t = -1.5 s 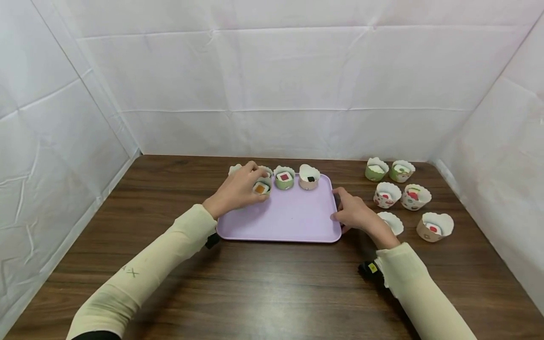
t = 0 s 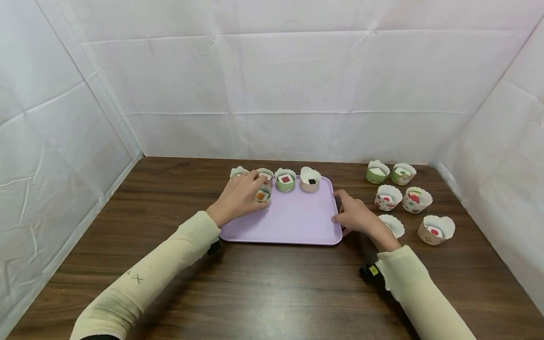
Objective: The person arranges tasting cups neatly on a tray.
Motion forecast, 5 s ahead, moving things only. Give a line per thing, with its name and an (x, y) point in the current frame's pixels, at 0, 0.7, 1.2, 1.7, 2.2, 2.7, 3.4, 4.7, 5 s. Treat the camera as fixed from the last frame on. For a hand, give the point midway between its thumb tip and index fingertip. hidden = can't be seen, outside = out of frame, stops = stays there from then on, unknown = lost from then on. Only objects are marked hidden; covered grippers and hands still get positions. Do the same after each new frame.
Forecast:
left hand: (271, 194) (237, 173) (226, 192) (231, 200) stops
right hand: (333, 205) (333, 205) (334, 199) (348, 182) (406, 181) (435, 205) (433, 226) (432, 221) (427, 218)

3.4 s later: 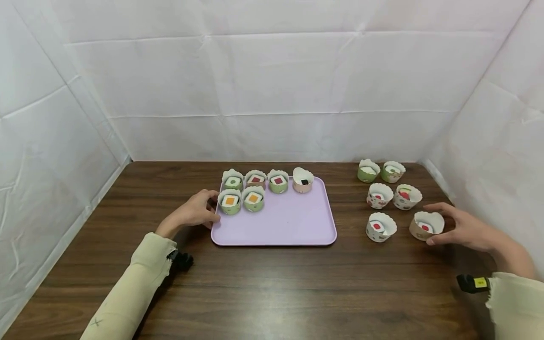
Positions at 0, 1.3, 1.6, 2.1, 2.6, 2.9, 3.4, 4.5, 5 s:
pink paper cup with red-centered sushi: (426, 226) (428, 220) (424, 218) (415, 211) (395, 204) (374, 202) (343, 196) (282, 198) (279, 199)
right hand: (423, 222) (422, 218) (417, 215) (410, 208) (390, 202) (367, 200) (336, 194) (281, 195) (278, 195)

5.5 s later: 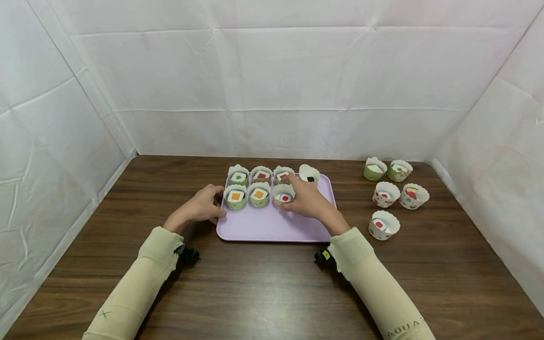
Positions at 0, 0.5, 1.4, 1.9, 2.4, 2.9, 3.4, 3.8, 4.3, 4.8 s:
white patterned paper cup with red-centered sushi: (384, 225) (384, 225) (384, 225) (384, 225) (383, 226) (383, 225) (386, 223) (387, 220) (375, 214) (351, 202)
right hand: (283, 192) (289, 192) (337, 200) (371, 212) (375, 218) (377, 222) (379, 218) (378, 215) (369, 211) (345, 201)

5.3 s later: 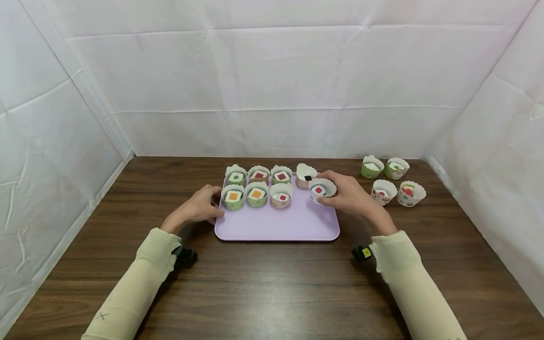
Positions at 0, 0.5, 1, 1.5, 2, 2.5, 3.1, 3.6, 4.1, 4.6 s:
white patterned paper cup with red-centered sushi: (322, 191) (311, 193) (308, 196) stops
right hand: (318, 188) (309, 188) (306, 193) (306, 193) (305, 194) (309, 192) (341, 184) (389, 178) (403, 181) (404, 185)

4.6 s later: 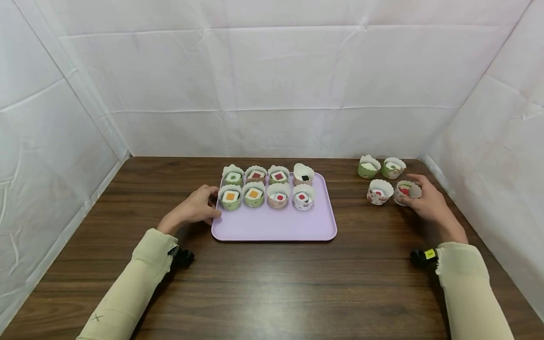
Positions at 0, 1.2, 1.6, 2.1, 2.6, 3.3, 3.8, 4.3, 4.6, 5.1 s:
floral paper cup with red and green sushi: (408, 193) (412, 191) (412, 186) (399, 177) (370, 181) (328, 183) (282, 192) (248, 207) (232, 215) (227, 220)
right hand: (401, 184) (406, 183) (406, 178) (391, 172) (363, 176) (321, 181) (278, 190) (245, 205) (232, 213) (229, 218)

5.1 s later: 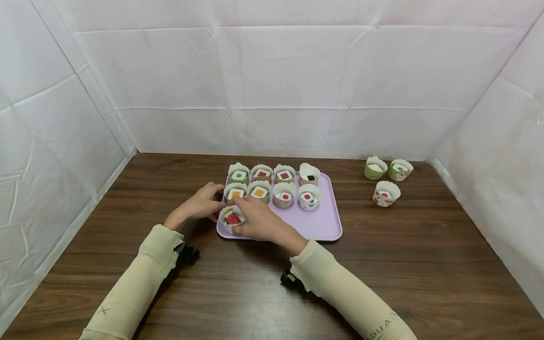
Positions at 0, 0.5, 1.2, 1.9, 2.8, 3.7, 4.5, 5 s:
right hand: (234, 216) (234, 215) (234, 215) (247, 211) (306, 194) (365, 178) (379, 184) (379, 187)

